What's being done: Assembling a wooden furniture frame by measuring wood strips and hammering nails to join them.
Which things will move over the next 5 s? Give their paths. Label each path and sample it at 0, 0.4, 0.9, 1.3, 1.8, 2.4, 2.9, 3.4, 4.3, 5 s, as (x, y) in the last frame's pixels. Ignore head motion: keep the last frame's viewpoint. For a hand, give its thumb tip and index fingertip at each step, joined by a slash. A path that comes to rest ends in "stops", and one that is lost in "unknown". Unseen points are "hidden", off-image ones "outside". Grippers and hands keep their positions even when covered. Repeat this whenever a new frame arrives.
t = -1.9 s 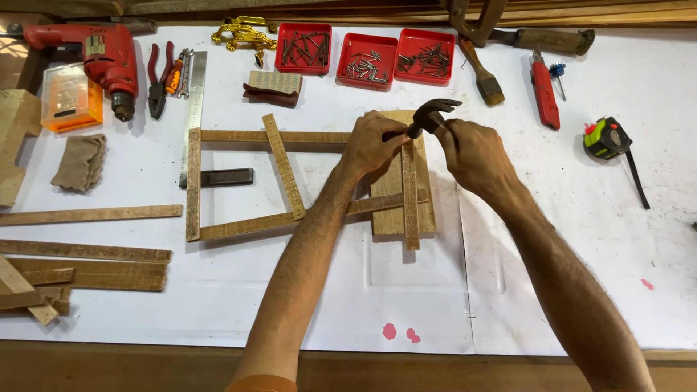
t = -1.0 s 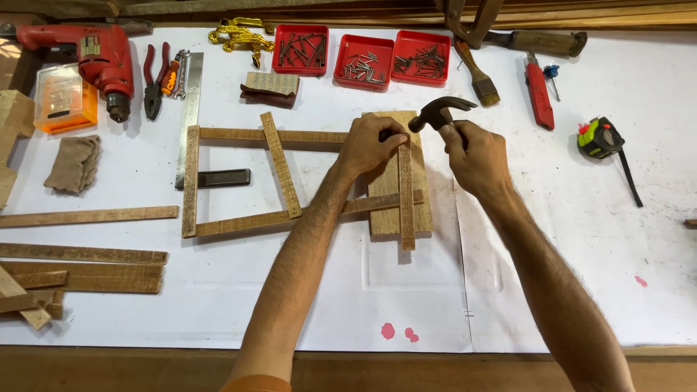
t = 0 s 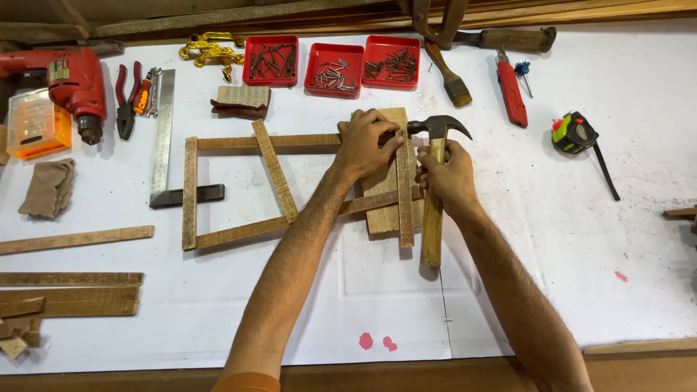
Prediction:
claw hammer with wooden handle: (435, 174) (437, 175) (441, 176) (437, 176) (458, 160) (465, 148) (453, 161) stops
wooden strip frame: (296, 183) (299, 180) (304, 178) (304, 176) (304, 175) (304, 175) (305, 177) (305, 171) (301, 173) (301, 177)
left hand: (403, 144)/(394, 134) (410, 138)/(404, 131) (415, 136)/(408, 131) (415, 136)/(408, 129) (417, 156)/(404, 141) (415, 155)/(404, 140) (416, 154)/(404, 142) (417, 152)/(406, 140) (416, 153)/(405, 138) (416, 152)/(404, 132)
right hand: (421, 155)/(427, 151) (428, 151)/(432, 145) (432, 150)/(435, 145) (435, 151)/(434, 148) (440, 142)/(447, 129) (443, 131)/(447, 132) (435, 138)/(441, 134) (435, 137)/(440, 136) (434, 138)/(438, 137) (434, 141)/(438, 144)

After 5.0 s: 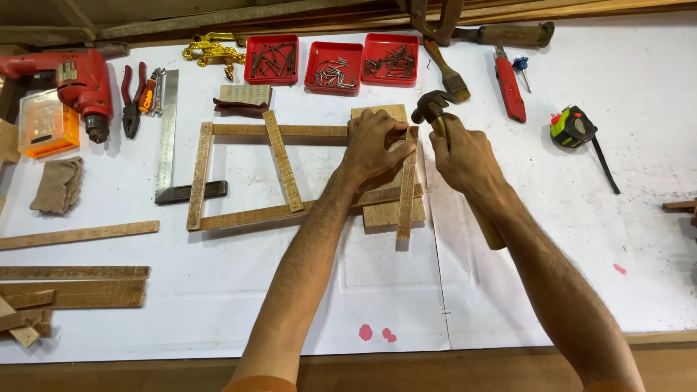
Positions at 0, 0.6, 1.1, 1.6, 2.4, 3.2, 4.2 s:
claw hammer with wooden handle: (451, 152) (439, 165) (456, 158) (451, 156) (471, 158) (480, 182) (480, 182)
wooden strip frame: (305, 174) (305, 173) (305, 174) (306, 173) (305, 172) (311, 165) (303, 155)
left hand: (417, 148)/(405, 130) (407, 157)/(405, 134) (409, 156)/(404, 134) (407, 155)/(404, 135) (408, 159)/(401, 127) (428, 234)/(422, 193) (418, 204)/(412, 191)
right hand: (434, 138)/(438, 140) (413, 152)/(435, 144) (436, 136)/(440, 139) (431, 140)/(435, 146) (459, 158)/(470, 147) (430, 192)/(427, 181) (427, 198)/(421, 187)

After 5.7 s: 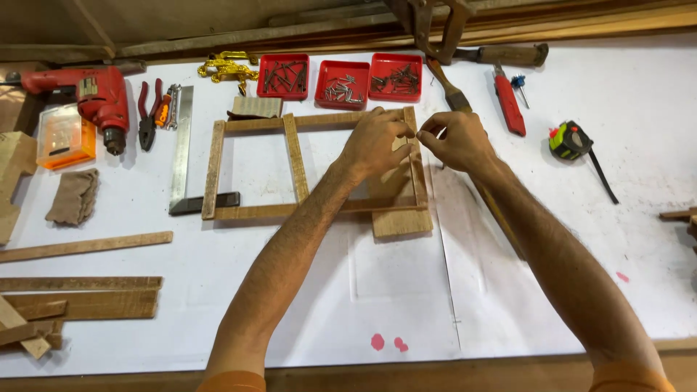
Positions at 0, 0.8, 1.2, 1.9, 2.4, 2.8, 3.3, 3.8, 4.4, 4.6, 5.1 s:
wooden strip frame: (314, 166) (314, 166) (314, 166) (314, 166) (314, 166) (314, 166) (314, 166) (314, 166) (314, 166) (302, 152) (304, 154)
small metal nail: hidden hidden hidden hidden hidden hidden hidden (407, 68) (424, 162) (423, 178) (418, 191)
left hand: (416, 149)/(410, 137) (389, 83)/(386, 72) (380, 86)/(381, 83) (391, 81)/(395, 69) (386, 85)/(384, 80) (386, 85)/(387, 72) (385, 84)/(387, 71) (404, 81)/(401, 73) (410, 181)/(414, 167) (410, 201)/(409, 183) (411, 198)/(405, 190)
right hand: (422, 135)/(425, 133) (406, 78)/(402, 76) (408, 79)/(404, 76) (410, 77)/(408, 74) (409, 75)/(408, 75) (403, 81)/(407, 80) (402, 81)/(411, 83) (411, 70)/(409, 65) (426, 154)/(425, 146) (425, 172)/(425, 166) (430, 178)/(430, 174)

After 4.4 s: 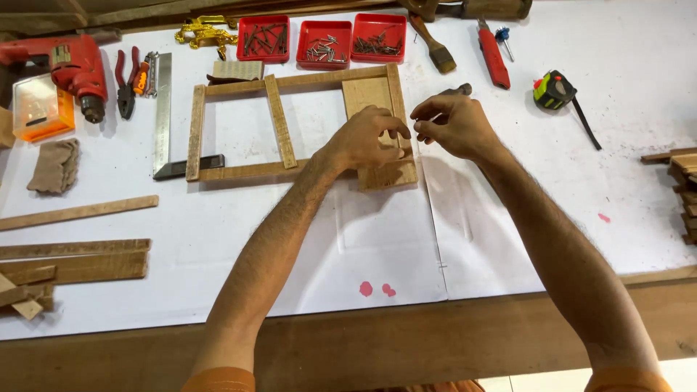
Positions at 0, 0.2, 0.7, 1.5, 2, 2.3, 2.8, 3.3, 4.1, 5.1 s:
claw hammer with wooden handle: (461, 94) (461, 94) (461, 94) (461, 94) (461, 94) (461, 94) (460, 140) (443, 144) (440, 153) (460, 151)
wooden strip frame: (296, 124) (296, 128) (298, 131) (299, 134) (299, 133) (300, 133) (298, 133) (298, 132) (298, 134) (304, 141)
small metal nail: (415, 132) (415, 148) (410, 162) (409, 160) (409, 160) (402, 160) (405, 160) (404, 159) (405, 161) (413, 159)
left hand: (402, 150)/(405, 138) (403, 171)/(402, 154) (404, 169)/(399, 162) (402, 167)/(400, 159) (402, 168)/(401, 161) (405, 168)/(397, 165) (401, 166)/(394, 166) (406, 167)/(397, 167) (404, 164)/(395, 166) (411, 165)/(410, 158)
right hand: (417, 124)/(416, 116) (417, 142)/(416, 137) (422, 148)/(422, 145) (415, 155)/(412, 151) (414, 157)/(411, 152) (407, 160)/(403, 154) (439, 147)/(448, 124) (444, 153)/(449, 150) (441, 163)/(444, 162) (458, 160)/(460, 157)

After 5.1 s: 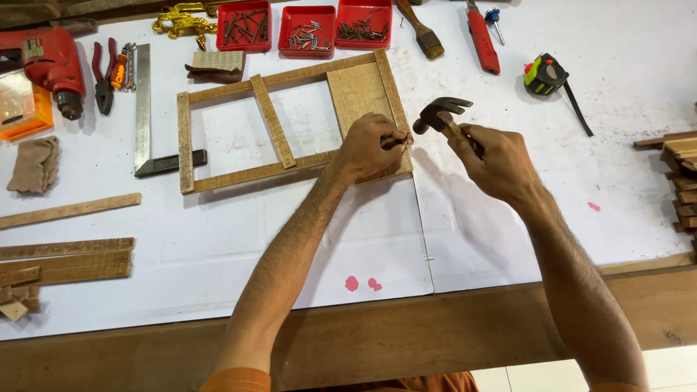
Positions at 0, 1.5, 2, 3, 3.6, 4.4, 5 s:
claw hammer with wooden handle: (453, 131) (459, 123) (451, 140) (459, 134) (453, 144) (492, 135) (492, 126)
left hand: (404, 146)/(402, 138) (407, 149)/(405, 141) (409, 153)/(400, 126) (409, 151)/(401, 124) (388, 124)/(402, 121) (400, 134)/(399, 121) (409, 160)/(403, 135)
right hand: (452, 140)/(455, 137) (449, 135)/(449, 130) (446, 149)/(447, 140) (448, 149)/(449, 141) (445, 148)/(445, 138) (458, 133)/(464, 118) (463, 120)/(477, 106)

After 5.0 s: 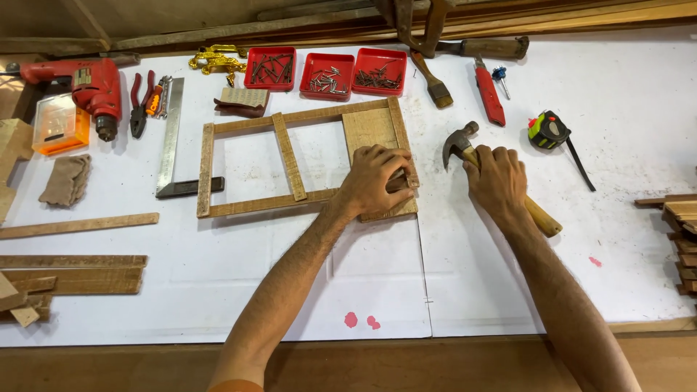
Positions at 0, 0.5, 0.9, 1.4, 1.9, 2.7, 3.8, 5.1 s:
claw hammer with wooden handle: (490, 174) (489, 196) stops
wooden strip frame: (306, 158) (318, 160) (333, 151) (360, 163) (356, 163) (342, 174) (327, 189) (353, 164)
left hand: (413, 197)/(408, 174) (325, 158)/(302, 150) (327, 185)/(318, 193) (358, 196)/(344, 203) (355, 189)/(338, 194) (309, 166)/(303, 157) (379, 213)/(361, 208) (349, 218)/(344, 198)
right hand: (465, 164)/(477, 152) (411, 174)/(422, 162) (433, 159)/(440, 150) (456, 182)/(466, 170) (446, 184)/(464, 172) (403, 198)/(417, 200) (389, 161)/(377, 156) (403, 201)/(398, 186)

